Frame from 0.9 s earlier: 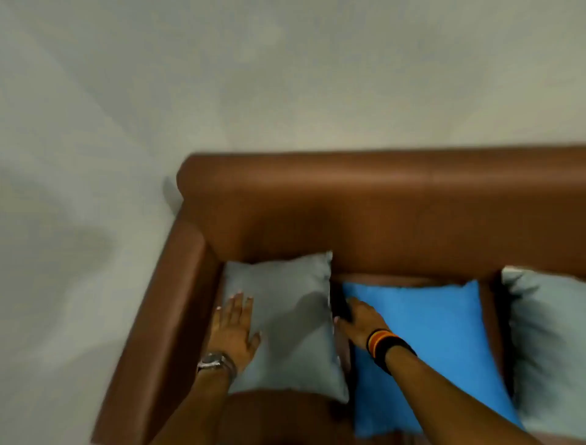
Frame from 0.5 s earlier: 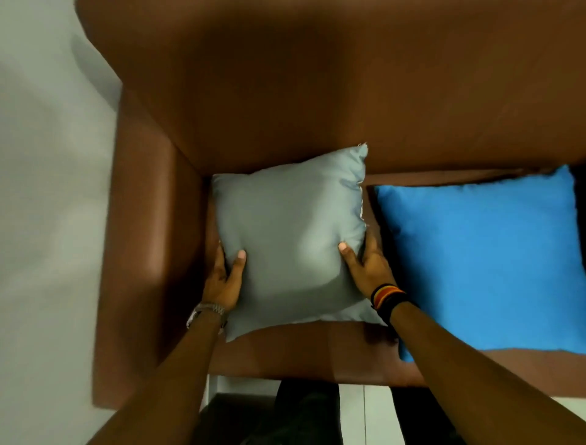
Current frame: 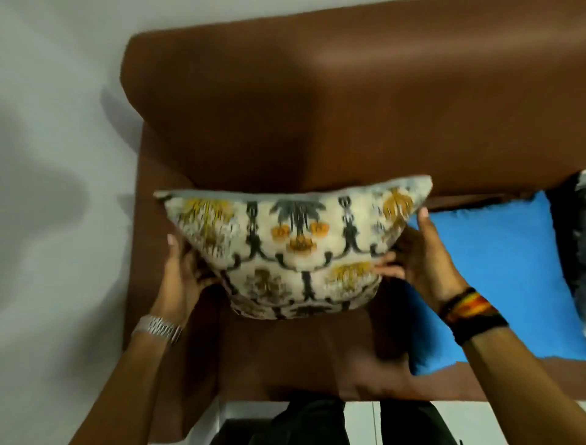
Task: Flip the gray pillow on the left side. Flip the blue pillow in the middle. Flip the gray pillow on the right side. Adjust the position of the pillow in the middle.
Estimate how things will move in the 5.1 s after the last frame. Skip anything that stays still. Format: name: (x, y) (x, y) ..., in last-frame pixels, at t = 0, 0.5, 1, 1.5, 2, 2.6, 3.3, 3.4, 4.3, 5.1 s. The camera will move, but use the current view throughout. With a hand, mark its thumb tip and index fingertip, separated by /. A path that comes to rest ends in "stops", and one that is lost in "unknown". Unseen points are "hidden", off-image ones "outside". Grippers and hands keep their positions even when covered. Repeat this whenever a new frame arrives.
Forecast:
gray and cream floral pillow: (295, 250) (288, 216) stops
blue fan-patterned pillow: (490, 280) (490, 280) (481, 278) (547, 234) (508, 190) (489, 196) stops
gray and cream floral pillow: (577, 248) (577, 248) (577, 248) (577, 248) (577, 248) (577, 248) outside outside outside outside
left hand: (176, 234)/(207, 233) (234, 218)/(213, 219) (449, 301)/(415, 286) (422, 236)/(432, 247) (489, 211)/(425, 201) outside/(581, 248) outside outside outside (473, 211)/(401, 216)
right hand: (414, 214)/(377, 229) (347, 200)/(360, 179) (555, 273)/(549, 268) outside outside/(583, 163) outside outside outside outside outside/(567, 192)

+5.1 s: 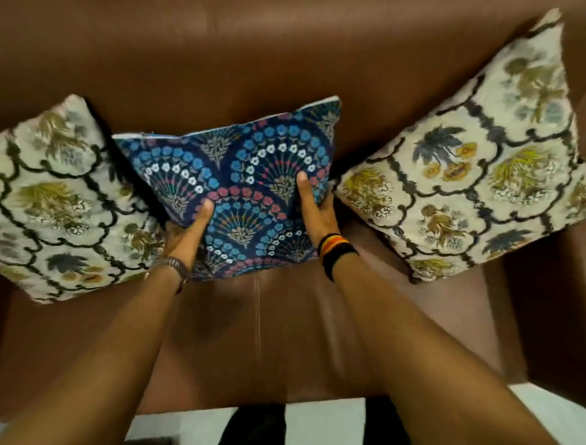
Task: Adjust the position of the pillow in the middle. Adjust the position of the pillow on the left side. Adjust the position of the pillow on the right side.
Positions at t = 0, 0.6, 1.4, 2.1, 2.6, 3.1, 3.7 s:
gray and cream floral pillow: (60, 206) (60, 206) (7, 199) outside outside (54, 200) (54, 200)
blue fan-patterned pillow: (245, 188) (238, 164) (249, 167) (249, 167) (249, 167) (248, 164) (250, 162)
left hand: (205, 200)/(186, 209) (187, 201)/(229, 208) (10, 250)/(23, 260) outside/(44, 241) outside/(60, 247) (217, 201)/(230, 214) (273, 223)/(274, 242)
right hand: (296, 173)/(324, 184) (258, 132)/(286, 130) (84, 227)/(132, 210) outside/(36, 139) (29, 183)/(65, 148) (296, 155)/(332, 142) (465, 132)/(483, 116)

